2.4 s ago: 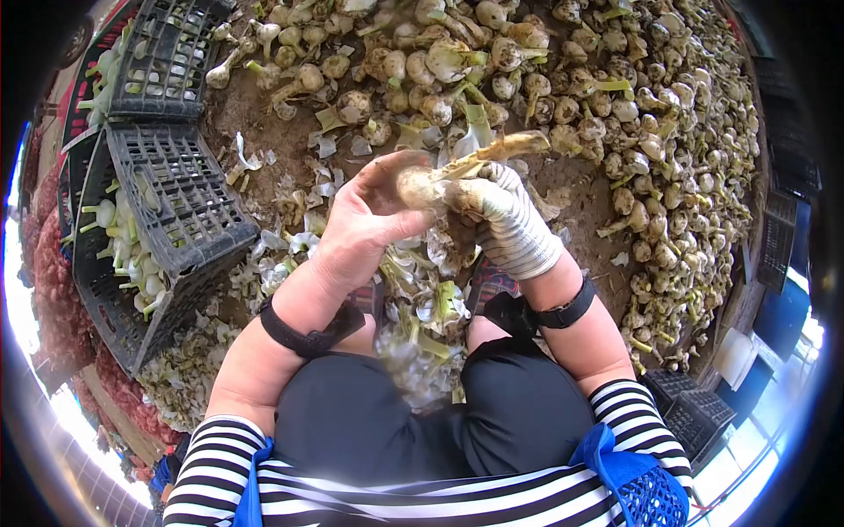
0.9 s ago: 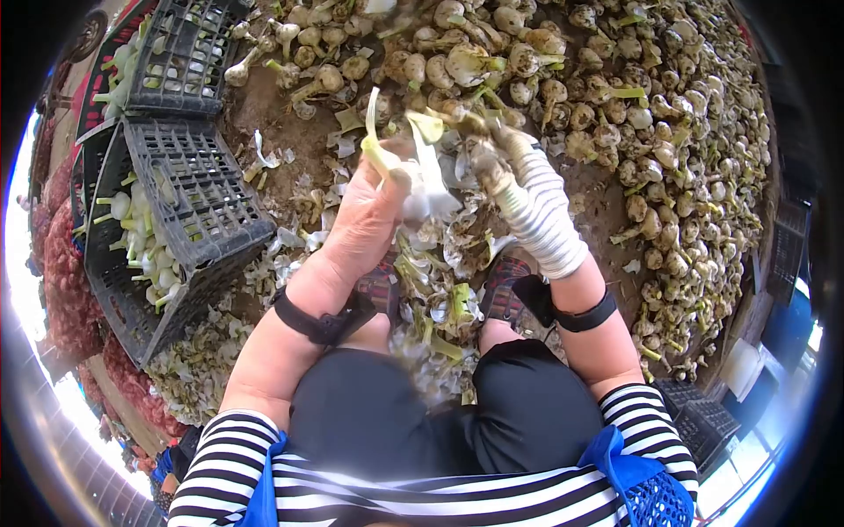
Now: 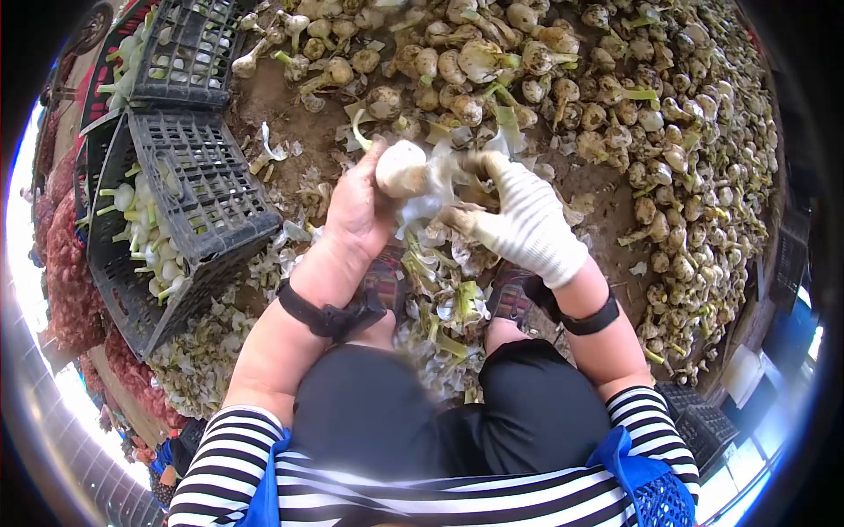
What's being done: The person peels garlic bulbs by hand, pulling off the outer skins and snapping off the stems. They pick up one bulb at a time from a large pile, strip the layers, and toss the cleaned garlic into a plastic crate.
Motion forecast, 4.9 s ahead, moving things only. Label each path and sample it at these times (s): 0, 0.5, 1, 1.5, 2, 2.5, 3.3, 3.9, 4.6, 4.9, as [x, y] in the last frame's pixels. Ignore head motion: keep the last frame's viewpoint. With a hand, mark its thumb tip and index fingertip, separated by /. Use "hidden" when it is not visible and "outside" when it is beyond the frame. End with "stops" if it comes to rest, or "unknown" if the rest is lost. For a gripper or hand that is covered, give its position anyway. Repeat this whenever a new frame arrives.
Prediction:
garlic bulb with long thin stem: [401, 169] [409, 183] [400, 168] [422, 178] [437, 170] [422, 201] [421, 165] [428, 165] [418, 201] [421, 193]
left hand: [382, 141]/[409, 141] [387, 152]/[419, 154] [379, 141]/[405, 141] [405, 150]/[425, 164] [409, 143]/[434, 154] [400, 151]/[428, 172] [391, 135]/[417, 123] [417, 150]/[419, 128] [410, 153]/[439, 175] [396, 146]/[429, 168]
right hand: [454, 199]/[474, 178] [445, 199]/[444, 168] [439, 219]/[445, 209] [452, 197]/[437, 174] [430, 200]/[443, 165] [442, 231]/[441, 220] [504, 128]/[496, 131] [450, 174]/[462, 156] [436, 220]/[437, 202] [447, 185]/[458, 168]

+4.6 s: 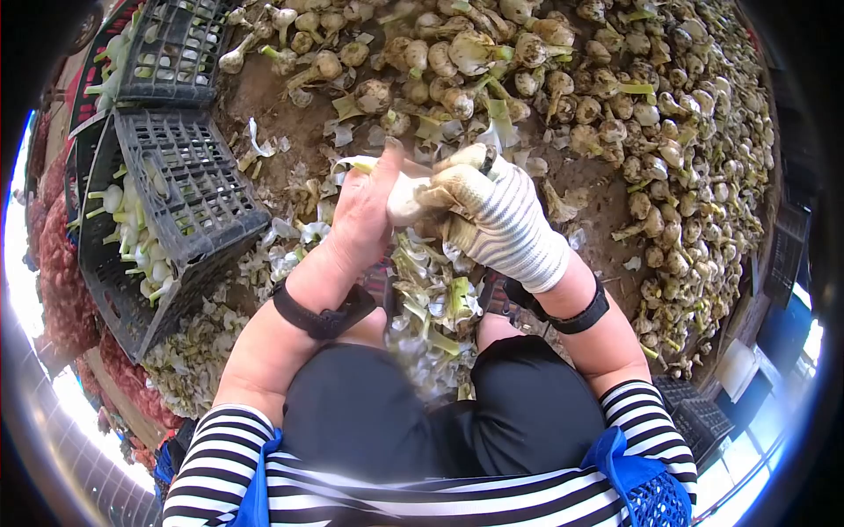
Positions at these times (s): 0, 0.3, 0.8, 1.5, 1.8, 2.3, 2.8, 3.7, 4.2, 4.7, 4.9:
garlic bulb with long thin stem: [407, 196] [411, 188] [403, 191] [399, 200] [99, 141] [233, 143] stops
garlic bulb with short green stem: hidden hidden hidden hidden hidden hidden [462, 137] [448, 195] [453, 180] [447, 176] [449, 165]
left hand: [398, 150]/[428, 172] [383, 142]/[418, 164] [386, 147]/[413, 167] [374, 152]/[401, 170] [126, 150]/[187, 91] [400, 127]/[381, 101] [468, 167]/[444, 101] [470, 227]/[471, 182] [441, 166]/[453, 165] [386, 146]/[449, 157] [409, 137]/[462, 160]
right hand: [424, 220]/[424, 202] [436, 183]/[447, 166] [437, 197]/[426, 174] [401, 279]/[405, 277] [484, 133]/[491, 117] [469, 154]/[475, 155] [484, 120]/[473, 114] [463, 225]/[455, 161] [490, 164]/[488, 112] [496, 158]/[473, 147] [502, 147]/[488, 134]

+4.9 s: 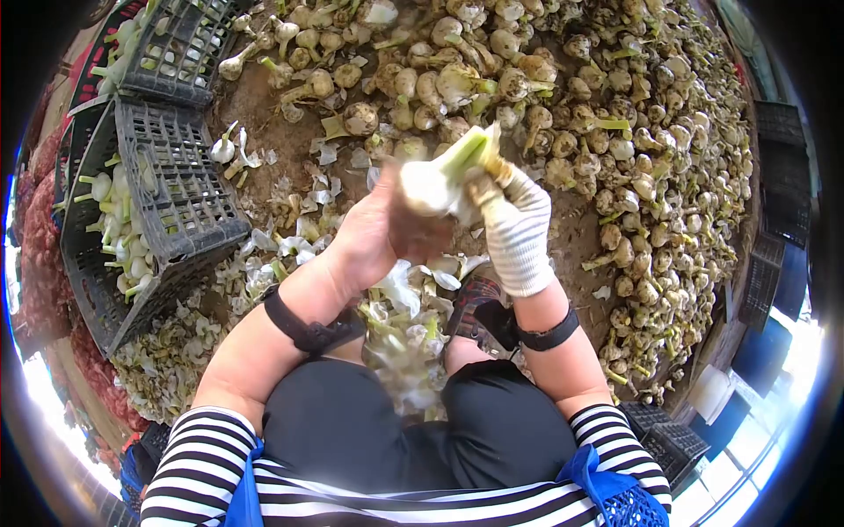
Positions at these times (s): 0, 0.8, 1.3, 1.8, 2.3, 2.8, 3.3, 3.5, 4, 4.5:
garlic bulb with short green stem: [426, 188] [415, 177] [411, 173] [375, 135] [406, 170] [389, 184] [423, 167] [425, 164] [420, 163] hidden
left hand: [391, 160]/[439, 185] [380, 179]/[391, 159] [372, 173]/[390, 155] [346, 130]/[362, 128] [376, 150]/[397, 152] [363, 154]/[378, 159] [383, 160]/[410, 156] [380, 174]/[395, 157] [387, 167]/[399, 143] [233, 120]/[204, 129]
right hand: [476, 175]/[464, 162] [479, 177]/[500, 145] [487, 162]/[493, 120] [484, 215]/[466, 183] [429, 204]/[436, 166] [439, 209]/[450, 201] [464, 162]/[455, 152] [441, 192]/[451, 151] [516, 155]/[497, 146] [435, 223]/[444, 232]

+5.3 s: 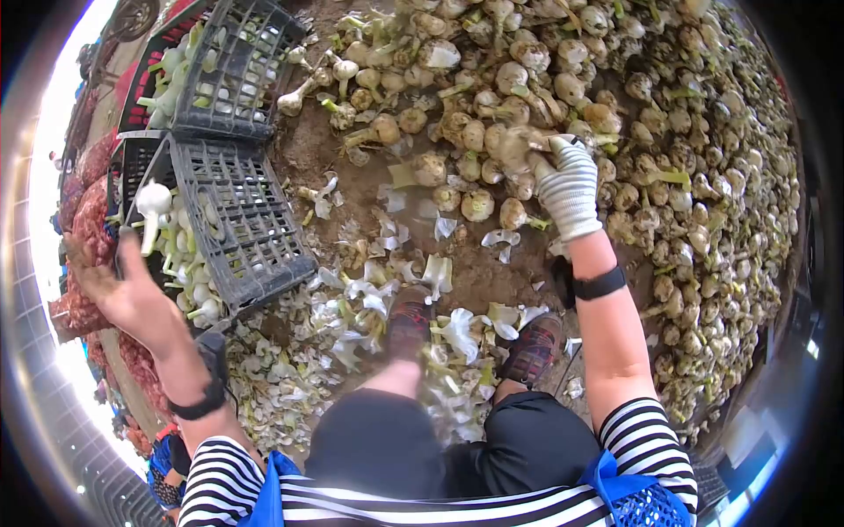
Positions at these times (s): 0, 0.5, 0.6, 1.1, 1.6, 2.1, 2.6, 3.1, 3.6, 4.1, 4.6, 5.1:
large garlic bulb with thick stem: [520, 148] [464, 285] [471, 302] [486, 306] [517, 259] [520, 243] [504, 283] [476, 261] [481, 277] [472, 286] [498, 271] [519, 313]
left hand: [121, 234]/[80, 233] [484, 323]/[475, 254] [493, 332]/[490, 272] [502, 345]/[495, 272] [515, 243]/[527, 254] [492, 215]/[547, 246] [500, 329]/[502, 238] [493, 307]/[474, 229] [490, 311]/[490, 238] [498, 334]/[484, 261] [504, 328]/[498, 237] [487, 307]/[491, 289]
right hand: [529, 156]/[534, 144] [539, 263]/[559, 219] [495, 291]/[499, 245] [520, 323]/[525, 284] [564, 260]/[593, 216] [562, 244]/[556, 232] [580, 238]/[571, 229] [515, 299]/[525, 278] [527, 293]/[533, 291] [503, 315]/[517, 301] [511, 302]/[517, 243] [526, 336]/[513, 294]

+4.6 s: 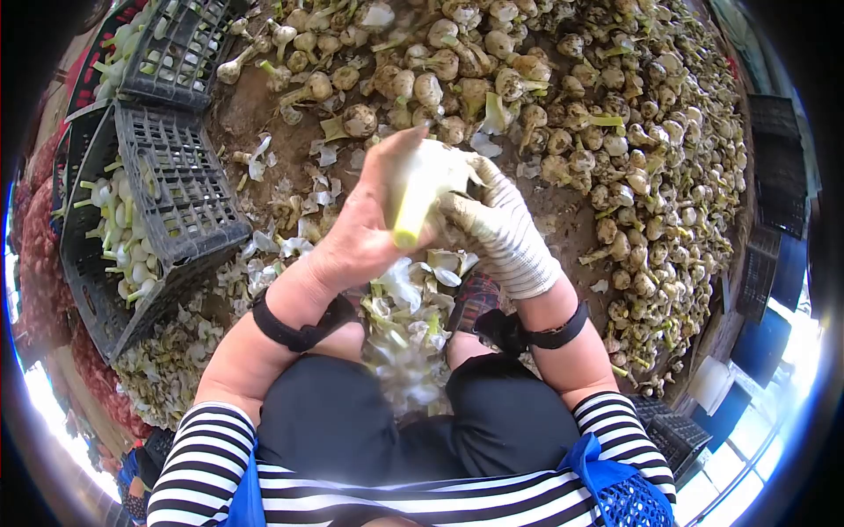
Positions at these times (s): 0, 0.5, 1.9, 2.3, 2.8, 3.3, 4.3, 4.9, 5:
large garlic bulb with thick stem: [430, 175] [456, 222] [472, 228] [477, 219] [468, 219] [410, 184] hidden hidden hidden
left hand: [441, 224]/[426, 131] [422, 214]/[425, 197] [397, 162]/[392, 172] [435, 221]/[442, 218] [433, 209]/[426, 220] [403, 195]/[428, 171] [363, 130]/[368, 126] [426, 180]/[422, 144] [431, 200]/[409, 142]
right hand: [445, 197]/[447, 151] [467, 234]/[447, 200] [514, 240]/[481, 186] [520, 212]/[475, 176] [517, 221]/[482, 173] [461, 183]/[473, 169] [497, 117]/[503, 101] [468, 163]/[466, 144] [513, 140]/[514, 105]

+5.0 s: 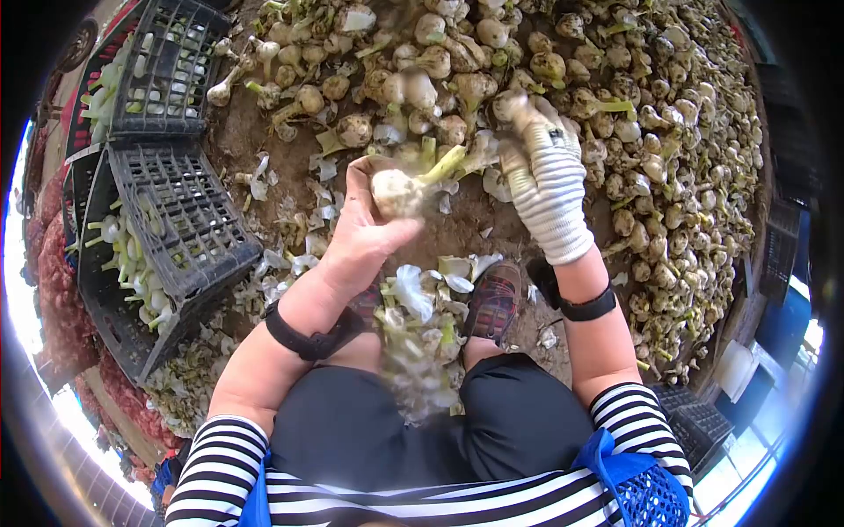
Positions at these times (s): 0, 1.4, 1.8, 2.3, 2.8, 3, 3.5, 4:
garlic bulb with yellow-green stem: [397, 192] [399, 211] [412, 217] [412, 241] [359, 209] [381, 220] [369, 197] [384, 184]
left hand: [422, 225]/[395, 161] [412, 233]/[391, 179] [360, 194]/[425, 204] [399, 249]/[408, 204] [332, 188]/[374, 177] [348, 189]/[395, 179] [360, 182]/[394, 172] [353, 179]/[388, 166]
right hand: [510, 145]/[506, 107] [460, 203]/[478, 143] [450, 198]/[441, 183] [470, 187]/[460, 174] [409, 288]/[391, 267] [396, 249]/[402, 220] [388, 226]/[383, 208] [402, 205]/[408, 169]

